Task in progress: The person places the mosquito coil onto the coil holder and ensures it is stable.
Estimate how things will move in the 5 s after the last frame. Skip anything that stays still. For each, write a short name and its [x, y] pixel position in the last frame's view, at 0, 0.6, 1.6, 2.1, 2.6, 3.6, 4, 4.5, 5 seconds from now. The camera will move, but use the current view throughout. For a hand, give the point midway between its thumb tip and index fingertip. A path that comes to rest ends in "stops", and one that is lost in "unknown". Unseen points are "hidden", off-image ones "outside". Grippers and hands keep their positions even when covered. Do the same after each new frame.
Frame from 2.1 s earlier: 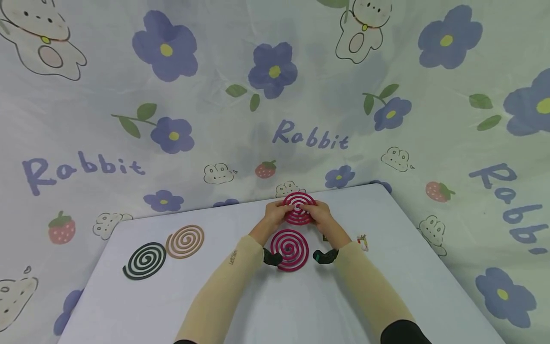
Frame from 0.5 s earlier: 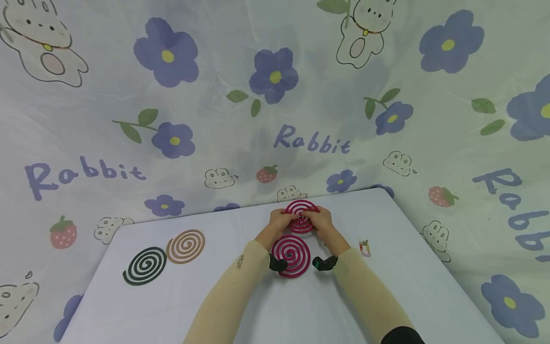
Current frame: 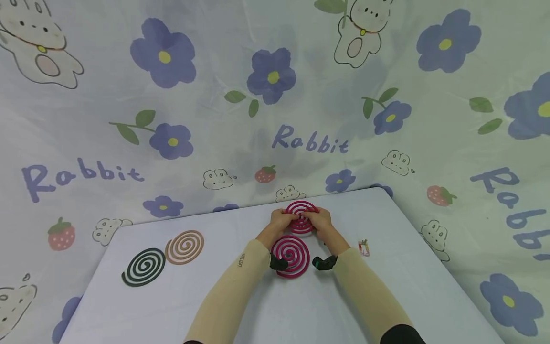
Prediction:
left hand: [291, 216] [291, 217] [290, 216] [288, 215] [279, 219] [257, 232] [247, 241] [234, 252] [207, 259]
right hand: [301, 213] [301, 214] [300, 214] [300, 214] [303, 213] [289, 223] [271, 237] [249, 252] [229, 264]

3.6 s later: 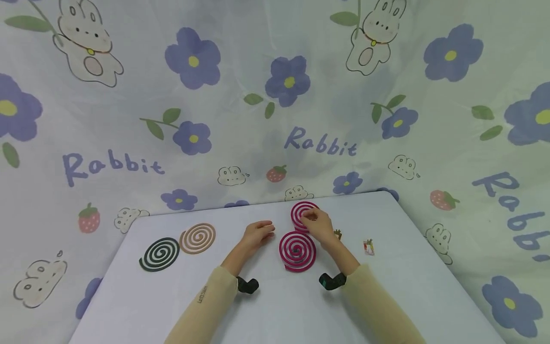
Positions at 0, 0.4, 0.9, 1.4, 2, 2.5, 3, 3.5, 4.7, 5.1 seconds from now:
left hand: [267, 227] [257, 234] [245, 244] [220, 249] [188, 246] [172, 240] [165, 230] [171, 227] [183, 232] [185, 233]
right hand: [298, 219] [281, 231] [260, 243] [241, 254] [225, 260] [218, 256] [212, 248] [213, 244] stops

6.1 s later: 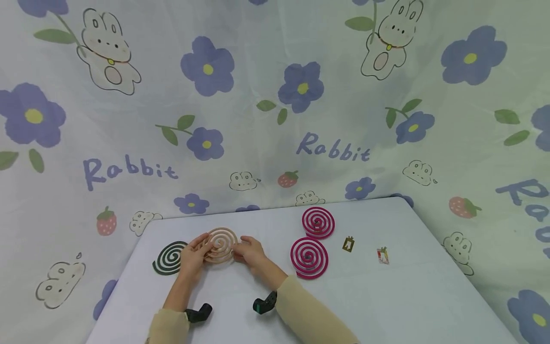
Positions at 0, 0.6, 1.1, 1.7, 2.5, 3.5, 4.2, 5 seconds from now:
beige mosquito coil: [221, 246] [233, 247] [242, 249] [254, 251] [272, 256] [296, 251] [310, 248] [322, 235]
left hand: [203, 240] [215, 243] [225, 244] [238, 246] [261, 251] [283, 245] [299, 240] [314, 228]
right hand: [229, 245] [232, 241] [242, 243] [256, 244] [273, 245] [297, 243] [313, 240] [327, 229]

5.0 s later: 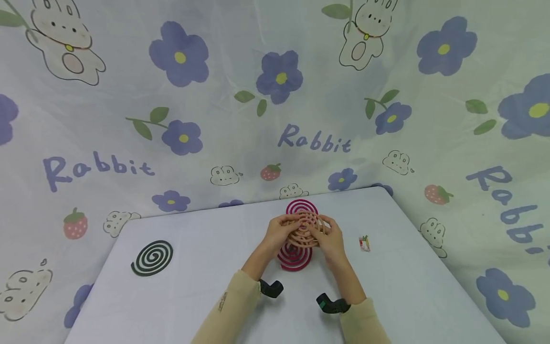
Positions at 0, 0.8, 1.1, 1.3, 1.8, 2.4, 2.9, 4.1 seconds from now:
beige mosquito coil: [304, 228] [319, 210] [325, 204] [327, 200] [332, 204] [334, 218] [333, 224] [334, 229]
left hand: [296, 221] [310, 201] [317, 195] [320, 192] [324, 197] [327, 212] [326, 218] [329, 224]
right hand: [310, 222] [323, 203] [330, 196] [333, 194] [336, 198] [339, 213] [339, 218] [338, 222]

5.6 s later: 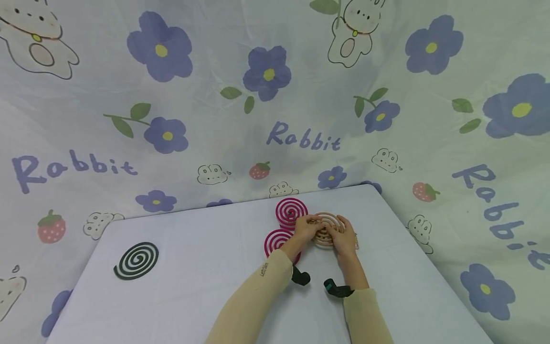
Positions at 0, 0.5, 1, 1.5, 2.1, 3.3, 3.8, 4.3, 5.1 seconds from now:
left hand: [320, 224] [320, 223] [320, 224] [319, 222] [319, 224] [316, 222] [315, 223] [316, 224] [302, 218]

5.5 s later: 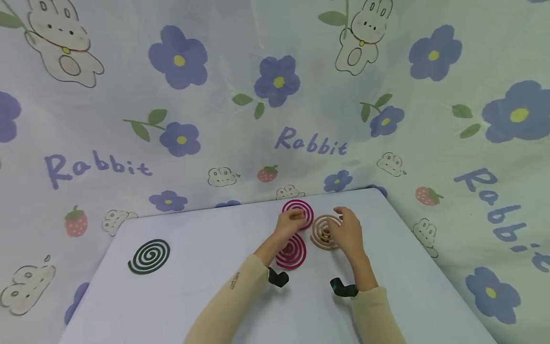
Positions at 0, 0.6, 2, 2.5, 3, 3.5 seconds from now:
left hand: [300, 217] [276, 227] [188, 256] [158, 264] [144, 267] [146, 270]
right hand: [328, 216] [299, 220] [249, 262] [241, 269] [228, 276] [226, 278]

